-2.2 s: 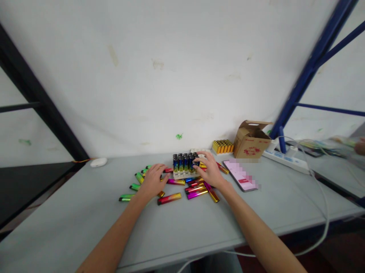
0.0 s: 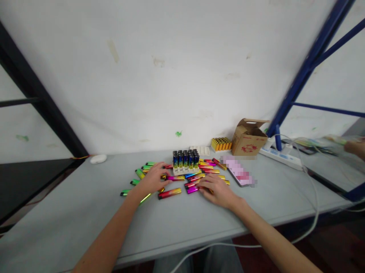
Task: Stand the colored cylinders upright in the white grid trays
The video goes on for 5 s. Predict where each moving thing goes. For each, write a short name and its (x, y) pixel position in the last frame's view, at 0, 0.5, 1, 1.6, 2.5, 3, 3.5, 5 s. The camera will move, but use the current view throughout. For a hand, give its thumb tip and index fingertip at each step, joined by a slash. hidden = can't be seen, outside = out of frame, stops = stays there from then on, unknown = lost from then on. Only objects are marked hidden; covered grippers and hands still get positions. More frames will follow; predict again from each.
blue and gold lighter: (191, 176) (191, 176) (191, 176) (191, 183) (197, 150) (200, 153) (202, 156) (198, 158)
left hand: (170, 181)/(170, 180) (173, 177)/(168, 162) (181, 175)/(179, 156) (181, 172)/(179, 156) (166, 167)/(164, 159) (167, 167)/(167, 166) stops
right hand: (202, 190)/(196, 189) (194, 189)/(187, 178) (191, 193)/(187, 181) (195, 184)/(188, 182) (197, 147)/(195, 145) (200, 148)/(196, 151) (201, 150)/(202, 159) (197, 154)/(197, 160)

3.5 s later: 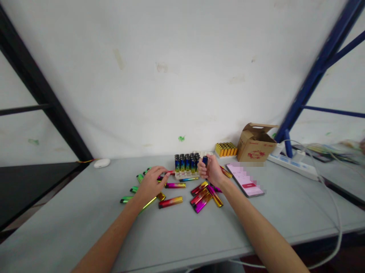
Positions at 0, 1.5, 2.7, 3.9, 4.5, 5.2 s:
white grid tray of blue lighters: (187, 168) (187, 168) (187, 168) (187, 168) (188, 167) (177, 169)
blue and gold lighter: (205, 162) (201, 165) (192, 165) (193, 165) hidden hidden
left hand: (169, 174)/(170, 174) (169, 174)/(170, 174) (169, 174)/(170, 174) (170, 176)/(170, 172) (183, 180)/(180, 163) (173, 182)/(169, 167)
right hand: (204, 156)/(205, 165) (200, 160)/(200, 167) (189, 169)/(185, 165) (197, 164)/(197, 151) (196, 176)/(196, 160) (184, 179)/(184, 166)

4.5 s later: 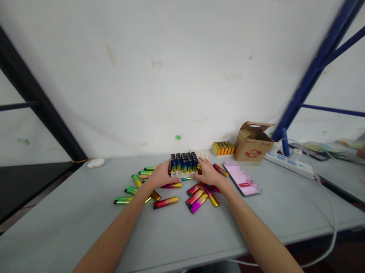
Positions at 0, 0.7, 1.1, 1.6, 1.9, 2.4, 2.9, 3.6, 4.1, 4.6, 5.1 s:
white grid tray of blue lighters: (184, 166) (173, 169) (170, 169) (171, 169) (171, 168) (172, 169) (173, 170) (185, 168) stops
blue and gold lighter: (187, 179) (187, 179) (187, 179) (187, 180) (192, 180) (201, 164) (191, 173) (201, 167) (206, 165) (211, 160) (200, 165)
left hand: (179, 179)/(177, 162) (169, 182)/(165, 166) (166, 184)/(161, 167) (168, 183)/(163, 166) (169, 182)/(163, 166) (168, 181)/(164, 166) (168, 182)/(165, 165) (180, 180)/(177, 162) (181, 179)/(177, 164) (174, 178)/(169, 161) (169, 176)/(166, 164)
right hand: (192, 175)/(193, 159) (180, 179)/(181, 165) (191, 182)/(188, 176) (190, 183)/(190, 181) (195, 180)/(194, 179) (201, 168)/(199, 166) (183, 186)/(185, 168) (195, 180)/(196, 168) (200, 174)/(199, 161) (202, 160)/(203, 161) (198, 165)/(196, 163)

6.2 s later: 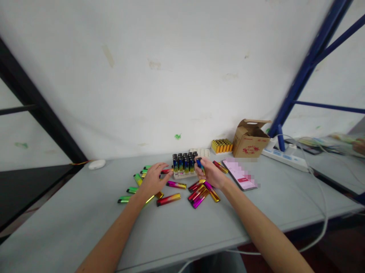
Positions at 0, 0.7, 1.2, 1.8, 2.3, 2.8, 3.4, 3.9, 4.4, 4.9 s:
blue and gold lighter: (199, 164) (203, 164) (202, 165) (201, 164) (199, 165) (195, 163) (185, 165) (184, 164) (183, 164) hidden
right hand: (199, 162)/(198, 164) (203, 157)/(204, 168) (201, 159)/(203, 169) (199, 160)/(201, 168) (200, 158)/(197, 167) (193, 164)/(189, 159) (181, 169)/(180, 163) (183, 165)/(180, 161) (185, 165)/(181, 160) (198, 169)/(198, 157)

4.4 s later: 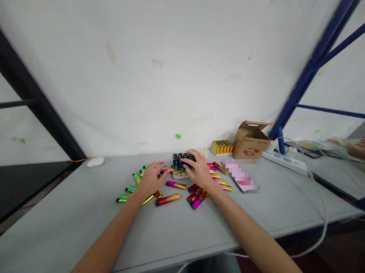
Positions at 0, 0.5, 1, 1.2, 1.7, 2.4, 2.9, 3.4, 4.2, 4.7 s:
magenta and gold lighter: hidden (206, 164) (206, 164) (206, 164) (207, 164) (208, 163) (210, 154) (209, 155) (206, 165) (205, 165)
left hand: (169, 170)/(168, 167) (173, 177)/(170, 168) (164, 173)/(163, 168) (164, 173)/(163, 168) (165, 174)/(164, 168) (166, 174)/(165, 168) (166, 172)/(164, 168) (166, 172)/(164, 168) (149, 170)/(157, 166) (165, 172)/(165, 171)
right hand: (185, 165)/(181, 160) (199, 170)/(199, 158) (205, 164)/(202, 161) (208, 165)/(206, 166) (209, 166)/(208, 168) (207, 163)/(207, 166) (211, 154)/(209, 154) (209, 156)/(212, 151) (208, 167)/(202, 167) (208, 165)/(203, 162)

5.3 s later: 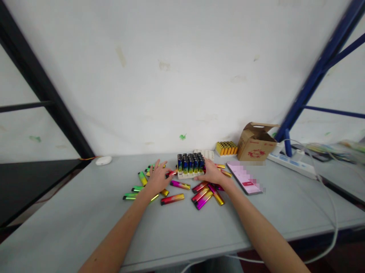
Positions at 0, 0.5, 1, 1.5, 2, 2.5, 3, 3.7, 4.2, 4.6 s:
white grid tray of blue lighters: (191, 166) (192, 165) (191, 165) (191, 165) (191, 165) (191, 165) (191, 165) (191, 164) (190, 146) (189, 163)
red and gold lighter: (172, 173) (169, 171) (167, 164) (180, 171) (167, 168) (169, 171) (172, 171) (172, 170) (172, 170) hidden
left hand: (172, 174)/(171, 173) (167, 173)/(167, 171) (166, 160)/(164, 159) (179, 169)/(180, 167) (170, 168)/(172, 166) (171, 173)/(174, 169) (174, 177)/(174, 167) (186, 175)/(184, 158) (185, 158)/(182, 143) (184, 176)/(181, 162)
right hand: (196, 178)/(197, 158) (196, 178)/(198, 160) (196, 177)/(198, 157) (194, 175)/(191, 170) (205, 162)/(203, 165) (210, 160)/(210, 160) (201, 178)/(203, 157) (197, 175)/(197, 159) (197, 158)/(196, 143) (195, 175)/(195, 159)

